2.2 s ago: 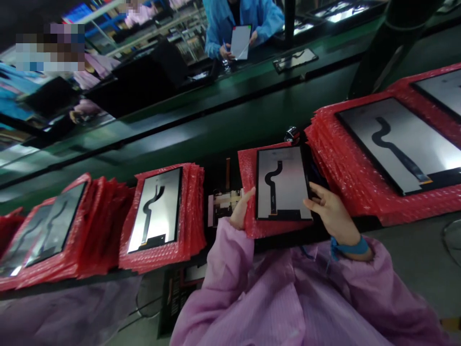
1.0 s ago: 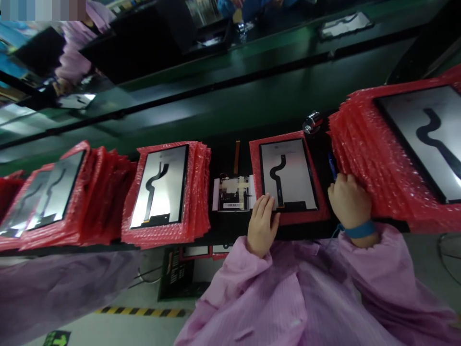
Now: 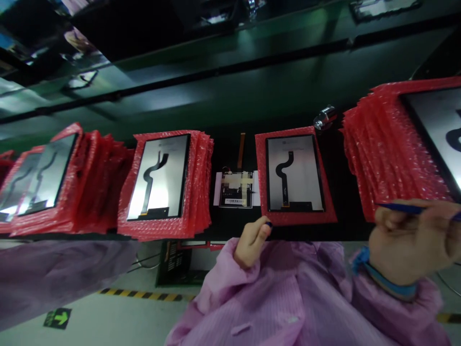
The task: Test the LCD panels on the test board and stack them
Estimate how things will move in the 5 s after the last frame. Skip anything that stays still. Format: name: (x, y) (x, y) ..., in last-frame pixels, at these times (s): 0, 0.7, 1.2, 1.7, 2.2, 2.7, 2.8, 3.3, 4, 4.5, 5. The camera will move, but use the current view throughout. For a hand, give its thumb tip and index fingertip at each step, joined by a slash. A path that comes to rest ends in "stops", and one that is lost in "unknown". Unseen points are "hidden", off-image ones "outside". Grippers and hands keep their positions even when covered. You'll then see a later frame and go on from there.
blue marker pen: (418, 210) (318, 207) (382, 231) outside outside (448, 251) (386, 236) (345, 235) (352, 141) (341, 159) (341, 159)
blue pen cap: (269, 225) (273, 231) (271, 229) (269, 226) (269, 225) (296, 237) (307, 240) (310, 243) hidden hidden hidden
left hand: (271, 225)/(273, 237) (275, 234)/(277, 233) (273, 233)/(275, 231) (271, 228)/(272, 229) (271, 228)/(273, 229) (299, 240)/(300, 238) (313, 246)/(312, 242) (314, 249)/(313, 246) (250, 161)/(247, 155) (239, 156)/(229, 139) (237, 141)/(246, 149)
right hand: (408, 205)/(380, 205) (296, 195)/(304, 208) (349, 207)/(344, 206) outside outside (434, 228)/(394, 240) (376, 217)/(354, 240) (316, 220)/(316, 239) (339, 151)/(342, 144) (277, 178)/(283, 151) (276, 181)/(284, 151)

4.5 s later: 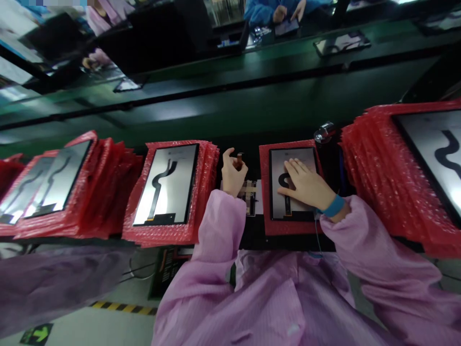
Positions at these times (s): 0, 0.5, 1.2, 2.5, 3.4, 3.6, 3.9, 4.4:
orange test board ribbon cable: (239, 161) (244, 155) (255, 165) (261, 181) stops
left hand: (244, 165)/(235, 149) (244, 152)/(251, 159) (259, 164)/(260, 167) (263, 180)/(261, 185) stops
right hand: (279, 187)/(285, 162) (278, 190)/(287, 161) (278, 185)/(282, 164) (273, 180)/(275, 184) stops

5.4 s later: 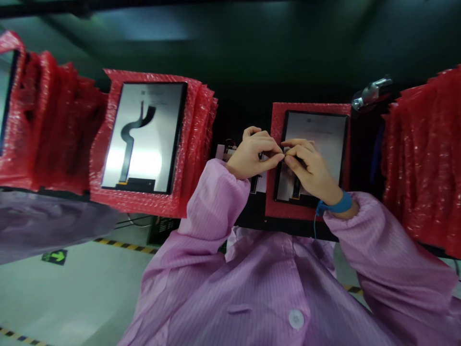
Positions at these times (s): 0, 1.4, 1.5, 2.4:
LCD panel with black flex cable: (313, 158) (314, 164) (316, 163) (261, 150)
orange test board ribbon cable: (274, 154) (262, 139) (262, 139) hidden
left hand: (283, 155)/(277, 160) (277, 199)/(285, 181) (284, 200)/(289, 182) (246, 140)/(245, 114)
right hand: (285, 158)/(285, 164) (334, 201)/(342, 183) (344, 201)/(347, 184) (280, 191)/(275, 167)

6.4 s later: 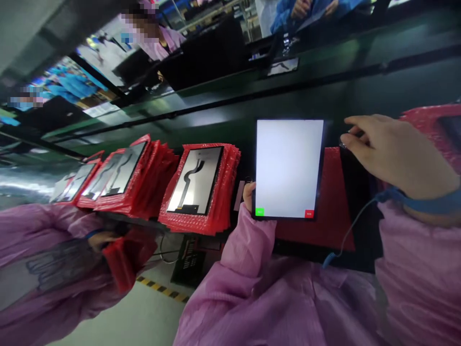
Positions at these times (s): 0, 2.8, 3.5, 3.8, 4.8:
clear protective film: hidden (300, 147) (305, 166) (295, 167) hidden
left hand: (252, 181)/(264, 173) (261, 181)/(271, 177) stops
right hand: (343, 133)/(341, 118) (313, 167)/(315, 172) (317, 126)/(316, 134) (323, 121)/(318, 129) unknown

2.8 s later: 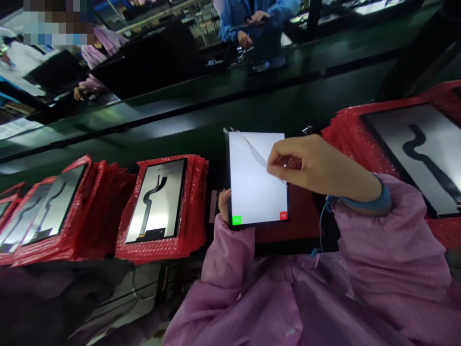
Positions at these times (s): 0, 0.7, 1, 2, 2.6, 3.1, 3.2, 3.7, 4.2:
LCD panel with black flex cable: (258, 178) (262, 176) (262, 176) (263, 172) (256, 169) (260, 167) (261, 167) (264, 170) (262, 174)
clear protective film: (254, 154) (265, 169) (257, 171) hidden hidden hidden hidden (261, 168) (261, 175)
left hand: (230, 190)/(240, 183) (231, 188)/(240, 185) (228, 190)/(238, 184) (228, 189)/(239, 185) (218, 184)/(236, 176) (220, 188)/(232, 178) (220, 190)/(234, 179) (221, 188)/(239, 178) (228, 188)/(241, 180)
right hand: (268, 171)/(271, 175) (268, 132)/(269, 139) (273, 126)/(269, 134) unknown

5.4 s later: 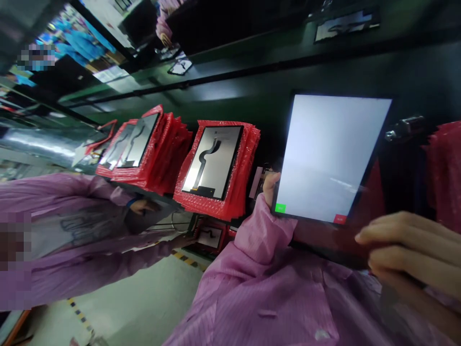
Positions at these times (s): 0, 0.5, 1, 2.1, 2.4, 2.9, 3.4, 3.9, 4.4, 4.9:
LCD panel with black flex cable: (328, 159) (343, 155) (328, 167) (331, 183) (338, 179) (342, 181) (384, 203) (344, 189) stops
orange test board ribbon cable: hidden hidden hidden (290, 154) (290, 154) (290, 154) (290, 154) (290, 154) (304, 167) (301, 177)
left hand: (275, 168)/(288, 164) (275, 171)/(292, 168) (288, 171)/(299, 172) (320, 192)/(326, 178) (279, 202)/(281, 194) (282, 206)/(288, 194) (311, 234)/(314, 205) (303, 209)/(311, 196) (311, 165)/(313, 165) (307, 178)/(301, 185)

